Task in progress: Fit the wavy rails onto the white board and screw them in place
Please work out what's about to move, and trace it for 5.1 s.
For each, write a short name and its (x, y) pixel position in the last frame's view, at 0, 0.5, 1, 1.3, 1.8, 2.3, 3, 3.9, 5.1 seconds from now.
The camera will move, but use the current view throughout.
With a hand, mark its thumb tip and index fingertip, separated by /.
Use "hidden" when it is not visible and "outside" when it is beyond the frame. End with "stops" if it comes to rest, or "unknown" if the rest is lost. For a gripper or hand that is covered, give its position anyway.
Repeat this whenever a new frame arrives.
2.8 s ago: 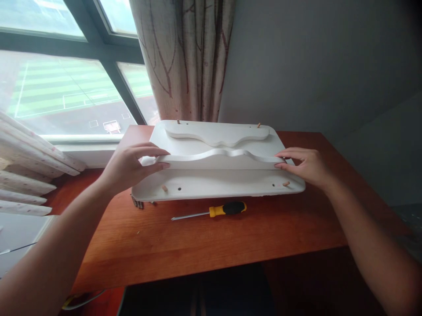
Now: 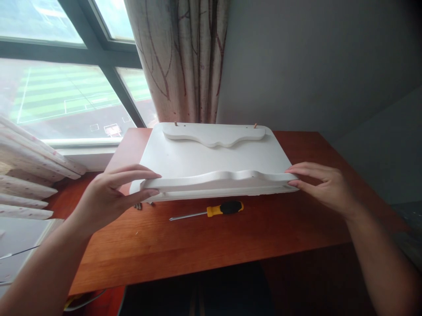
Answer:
white wavy rail: (218, 180) (218, 177) (219, 170) (218, 168) (219, 173) (217, 183) (217, 181) (217, 183) (218, 193)
left hand: (155, 191)/(158, 179) (157, 184)/(159, 174) (164, 174)/(164, 167) (167, 173)/(167, 169) (163, 177)/(164, 170) (158, 190)/(159, 177) (162, 191)/(162, 180) (164, 193)/(163, 183) (176, 146)/(176, 143)
right hand: (290, 183)/(287, 175) (290, 178)/(285, 170) (288, 164)/(281, 161) (284, 160)/(279, 159) (283, 167)/(279, 164) (290, 182)/(286, 174) (287, 182)/(283, 177) (287, 183)/(279, 175) (262, 146)/(258, 141)

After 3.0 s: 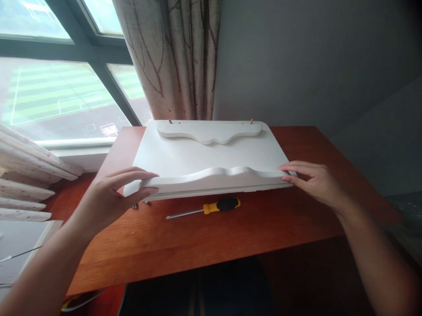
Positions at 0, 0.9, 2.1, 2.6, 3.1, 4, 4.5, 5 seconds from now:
white wavy rail: (212, 178) (212, 180) (213, 190) stops
white wavy rail: (210, 133) (210, 133) (209, 135) (211, 140) (210, 129) (209, 114) stops
left hand: (156, 189)/(156, 179) (158, 192)/(157, 182) (169, 143)/(169, 141) unknown
right hand: (283, 177)/(278, 172) (282, 178)/(275, 171) (257, 142)/(253, 137) (252, 137)/(251, 133) (253, 131)/(247, 128) (251, 115)/(250, 111) (249, 114)/(248, 111) (247, 112)/(245, 111)

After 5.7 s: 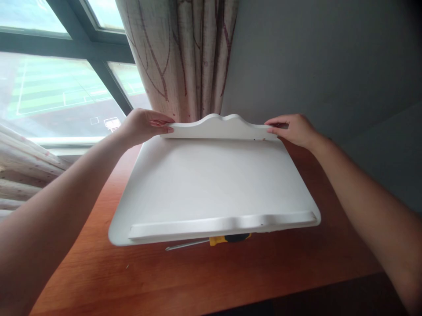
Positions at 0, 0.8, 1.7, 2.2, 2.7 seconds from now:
left hand: (175, 132)/(172, 122) (175, 134)/(174, 124) (164, 146)/(167, 134) (133, 200)/(140, 184) (113, 218)/(130, 199)
right hand: (267, 130)/(264, 125) (266, 133)/(263, 133) (224, 223)/(225, 210) unknown

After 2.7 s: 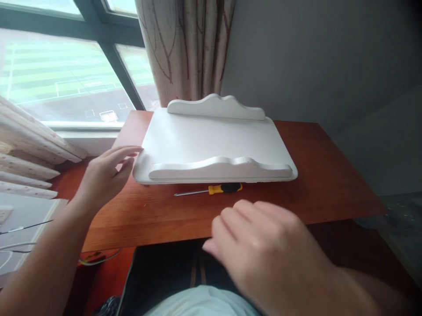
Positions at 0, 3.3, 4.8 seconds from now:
yellow and black screwdriver: (214, 190) (214, 190) (242, 201)
left hand: (134, 161)/(145, 151) (131, 170)/(135, 164) (180, 198)/(184, 195)

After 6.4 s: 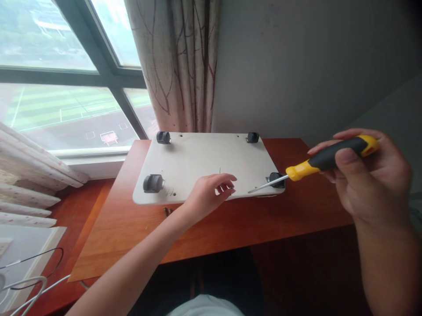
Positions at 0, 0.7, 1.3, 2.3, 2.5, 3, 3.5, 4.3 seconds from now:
yellow and black screwdriver: (302, 170) (301, 163) (293, 165) (284, 165) (282, 165) (284, 164) (281, 166) (280, 165)
metal screw: (229, 187) (256, 183) (261, 183) (257, 187) stops
left hand: (232, 190)/(236, 183) (256, 186)/(262, 178) (260, 186)/(267, 181) (218, 219)/(229, 210) (216, 221)/(225, 209) (216, 223)/(224, 209) (215, 223)/(224, 209) (215, 224)/(223, 213)
right hand: (331, 152)/(339, 140) (320, 149)/(332, 134) (303, 154)/(312, 135) (292, 155)/(288, 137) (285, 151)/(294, 135) (287, 150)/(293, 133) (284, 152)/(290, 136) (288, 153)/(287, 135)

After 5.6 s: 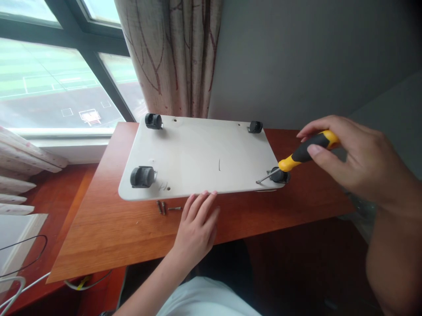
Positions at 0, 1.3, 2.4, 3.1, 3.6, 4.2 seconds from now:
right hand: (304, 147)/(302, 137) (296, 151)/(302, 130) (302, 149)/(306, 133) (300, 153)/(303, 131) (297, 153)/(301, 131) (298, 149)/(306, 132)

